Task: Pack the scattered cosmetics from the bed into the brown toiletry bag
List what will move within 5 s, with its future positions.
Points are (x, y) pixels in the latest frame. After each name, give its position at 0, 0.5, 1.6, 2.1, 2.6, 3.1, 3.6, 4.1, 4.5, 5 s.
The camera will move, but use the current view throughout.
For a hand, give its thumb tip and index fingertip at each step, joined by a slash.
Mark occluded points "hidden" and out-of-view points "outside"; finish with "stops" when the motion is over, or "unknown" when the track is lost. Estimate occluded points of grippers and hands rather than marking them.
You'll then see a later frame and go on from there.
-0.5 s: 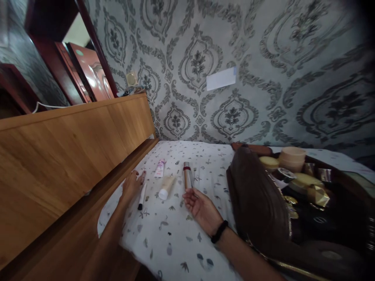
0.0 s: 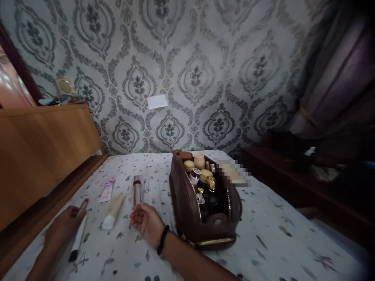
pink floral tube: (107, 190) (107, 190) (107, 190) (106, 184) (110, 193) (116, 208) (116, 219) (113, 230) stops
slim white tube with black cap: (79, 237) (79, 237) (79, 237) (79, 237) (79, 237) (78, 235) (78, 233) (78, 231) (82, 229) (97, 222)
small pink lip gloss: (83, 207) hidden (100, 212) stops
right hand: (138, 202)/(134, 209) (138, 201)/(134, 209) (134, 202)/(133, 207) (135, 202)/(133, 207) (133, 202)/(132, 208) (132, 203)/(131, 205) (130, 206)/(130, 211) (121, 215)/(126, 218) (122, 215)/(127, 214) (124, 216)/(126, 209)

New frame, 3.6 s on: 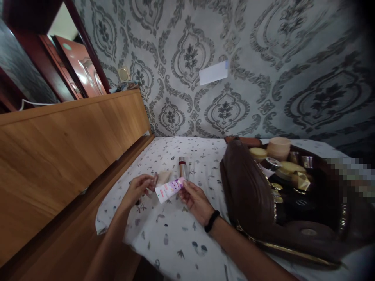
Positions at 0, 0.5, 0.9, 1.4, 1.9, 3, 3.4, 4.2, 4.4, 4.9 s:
pink floral tube: (170, 189) (168, 197) (168, 197) (169, 199) hidden (170, 198) stops
slim white tube with black cap: (140, 190) (140, 189) (143, 188) (154, 187) (168, 185) (186, 176) (184, 177) (173, 208) stops
small pink lip gloss: (154, 181) (154, 181) (154, 181) (154, 181) (154, 181) (154, 181) (154, 181) (155, 179) (153, 179) (170, 181)
left hand: (152, 180)/(154, 181) (142, 193)/(139, 188) (144, 188)/(142, 185) (156, 189)/(156, 184) (172, 190)/(169, 187) (159, 183)/(161, 181) (147, 179)/(150, 177) (157, 183)/(154, 182) (155, 180)/(153, 180) (172, 185)/(172, 178)
right hand: (183, 182)/(181, 186) (174, 187)/(177, 191) (175, 187)/(177, 189) (176, 189)/(177, 184) (173, 191)/(173, 196) (183, 185)/(187, 183) (183, 186)/(186, 183) (181, 188)/(181, 189) (181, 188)/(181, 189) (176, 191)/(175, 192)

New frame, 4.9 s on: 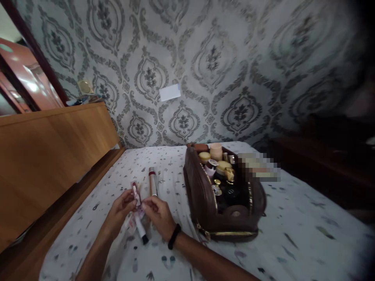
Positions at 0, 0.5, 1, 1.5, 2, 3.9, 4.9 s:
pink floral tube: (135, 218) (135, 218) (135, 218) (135, 218) (135, 218) (159, 181) (210, 163)
small pink lip gloss: (136, 194) (142, 199) (150, 195) (165, 188) (165, 186) (164, 188) (163, 190)
left hand: (138, 199)/(139, 191) (145, 203)/(144, 197) (152, 192)/(146, 182) (140, 185)/(139, 181) (128, 195)/(130, 192) (165, 176)/(161, 164) (226, 163)/(224, 147)
right hand: (143, 204)/(143, 205) (144, 213)/(146, 207) (145, 210)/(149, 204) (158, 191)/(160, 190) (158, 191)/(161, 191) (157, 189)/(158, 190) (156, 190)/(158, 192)

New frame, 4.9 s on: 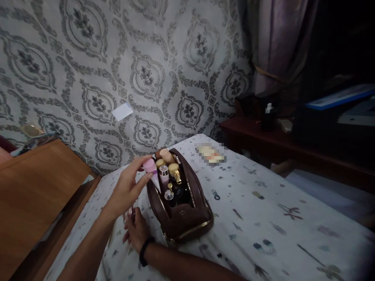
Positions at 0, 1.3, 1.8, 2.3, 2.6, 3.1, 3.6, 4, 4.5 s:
pink floral tube: (152, 173) (165, 185) stops
small pink lip gloss: (131, 212) (126, 219) (128, 218) (130, 209) (126, 215) (124, 217) (121, 201) (160, 187) (169, 188)
left hand: (152, 173)/(152, 157) (164, 185)/(165, 185) (162, 178)/(167, 179) (121, 204)/(125, 198) (125, 206)/(127, 206) (122, 204)/(123, 201) (117, 189)/(119, 187) (158, 171)/(158, 167) (170, 172)/(167, 171)
right hand: (124, 215)/(127, 216) (121, 223)/(124, 223) (122, 221)/(125, 221) (122, 217)/(126, 217) (120, 220)/(123, 219) (116, 225)/(122, 224) (115, 229)/(121, 228) (116, 229)/(119, 229) (117, 230)/(120, 231)

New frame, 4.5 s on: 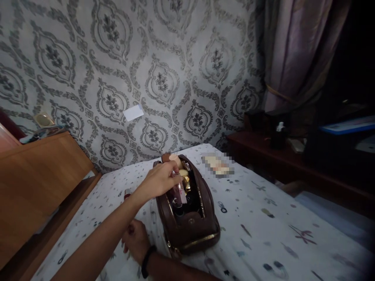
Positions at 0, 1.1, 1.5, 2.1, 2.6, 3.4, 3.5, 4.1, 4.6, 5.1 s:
small pink lip gloss: (179, 194) (176, 173) (181, 172) (179, 183) (180, 181) (185, 169) (185, 169) (184, 167) (181, 167) (178, 167)
left hand: (181, 177)/(178, 176) (174, 161)/(171, 161) (177, 160)/(174, 160) (173, 170)/(184, 169) (174, 170)/(177, 174) (181, 169)/(184, 168) (181, 169)/(183, 169) (179, 169)/(181, 168) (173, 167)/(179, 168) (160, 163)/(167, 164)

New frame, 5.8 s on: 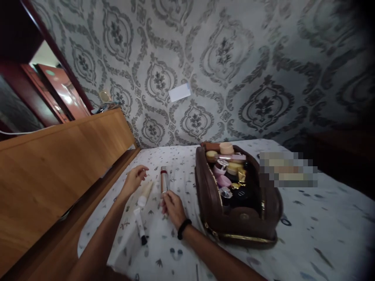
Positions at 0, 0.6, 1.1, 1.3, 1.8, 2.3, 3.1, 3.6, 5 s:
slim white tube with black cap: (140, 226) (140, 226) (140, 226) (140, 226) (140, 226) (138, 224) (142, 207) stops
cream tube with white cap: (145, 194) (146, 193) (158, 188) (165, 185) (165, 181) (166, 181) (166, 181) (168, 179) (166, 178)
silver bottle with red band: (164, 180) (164, 180) (164, 180) (164, 180) (164, 180) (164, 180) (163, 179) (155, 180) hidden
left hand: (146, 172)/(150, 171) (146, 197)/(142, 190) (157, 192)/(156, 185) (165, 191)/(164, 183) (157, 183)/(161, 183) (142, 213)/(142, 208) (164, 183)/(163, 175) (159, 184)/(159, 180) (158, 174)/(160, 170)
right hand: (163, 193)/(162, 199) (162, 192)/(162, 198) (163, 192)/(157, 189) (168, 189)/(161, 183) (170, 185)/(169, 191) (170, 185)/(171, 192) (171, 185)/(173, 190) (172, 184)/(175, 187) (175, 181)/(180, 176)

